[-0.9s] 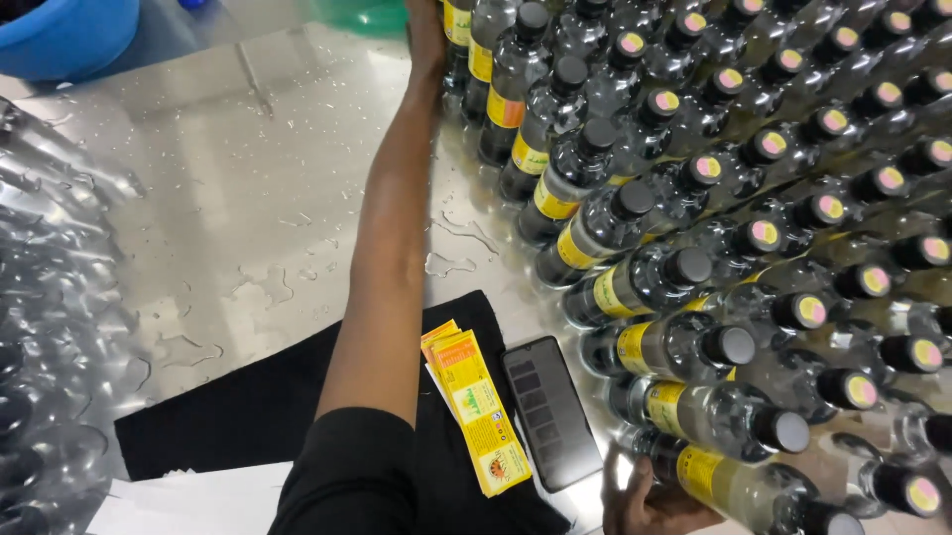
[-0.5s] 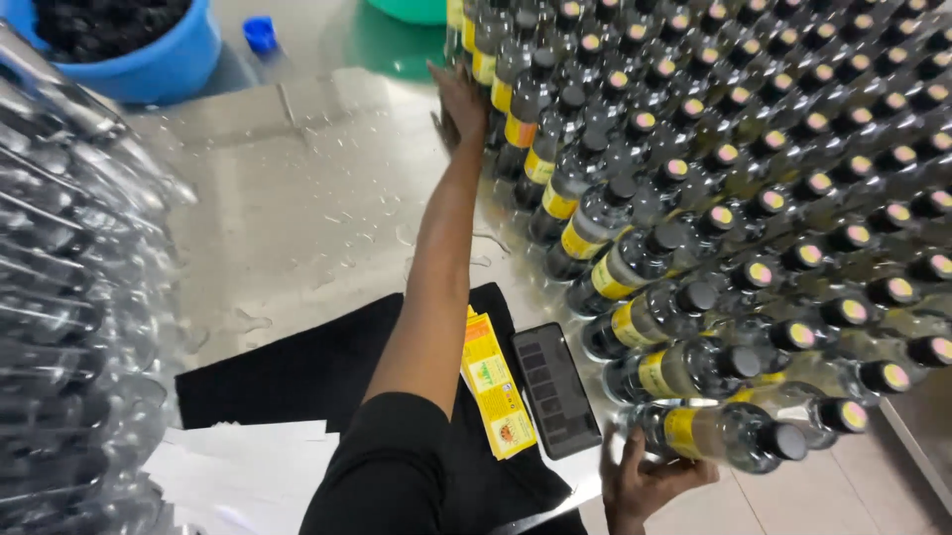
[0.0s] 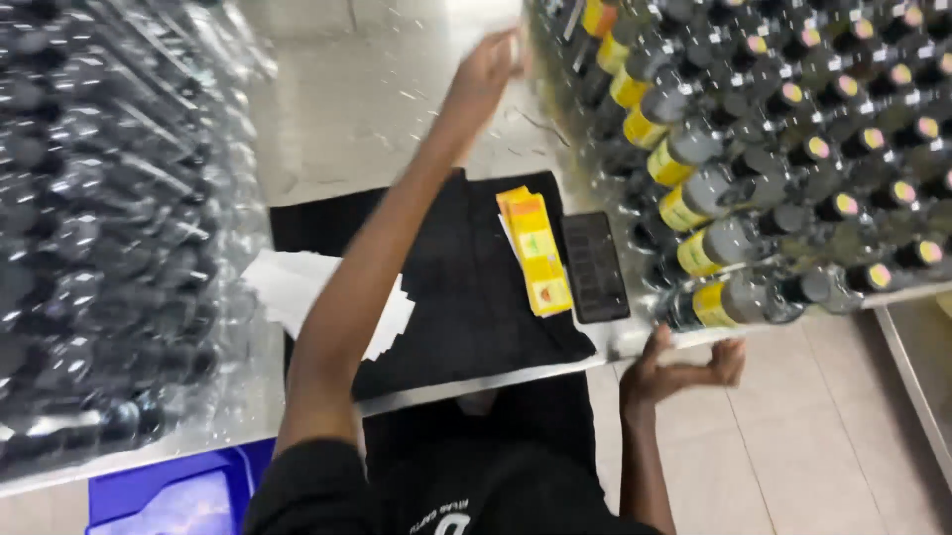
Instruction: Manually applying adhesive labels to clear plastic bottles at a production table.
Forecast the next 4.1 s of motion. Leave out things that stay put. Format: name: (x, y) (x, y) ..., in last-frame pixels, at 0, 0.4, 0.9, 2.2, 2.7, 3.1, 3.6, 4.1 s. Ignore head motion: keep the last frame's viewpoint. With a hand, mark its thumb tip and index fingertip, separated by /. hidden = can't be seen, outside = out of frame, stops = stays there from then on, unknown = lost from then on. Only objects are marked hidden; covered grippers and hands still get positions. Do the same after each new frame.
clear unlabeled plastic bottle with black cap: hidden hidden hidden hidden (393, 144) (450, 286) (455, 277) (446, 262)
left hand: (523, 71)/(514, 40) (279, 422)/(286, 402) (150, 391)/(47, 441) outside (401, 151)/(387, 142) (456, 285)/(443, 274) (437, 312)/(437, 281) (436, 307)/(437, 277)
right hand: (663, 330)/(736, 344) (548, 336)/(558, 314) (422, 371)/(414, 354) (508, 361)/(518, 343) (497, 323)/(514, 289) (449, 340)/(478, 292) (449, 339)/(483, 286) (486, 306)/(494, 277)

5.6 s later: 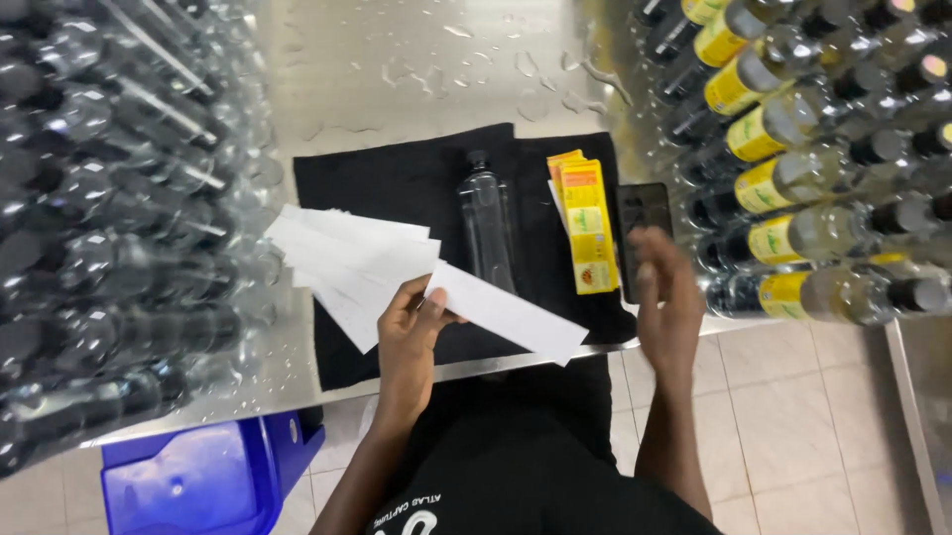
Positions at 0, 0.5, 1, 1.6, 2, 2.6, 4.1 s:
yellow adhesive label with white backing: (506, 314) (515, 337) (543, 337) (543, 360) (549, 360) (551, 376) (547, 361)
left hand: (442, 292)/(446, 278) (455, 299)/(456, 290) (520, 329)/(518, 318) (534, 338)/(533, 331) (542, 342)/(535, 325) (545, 358)/(543, 347) (492, 384)/(532, 352)
right hand: (646, 266)/(647, 238) (666, 215)/(679, 174) (528, 345)/(543, 303) (541, 343)/(540, 314) (554, 333)/(556, 319) (570, 339)/(549, 334) (603, 365)/(614, 358)

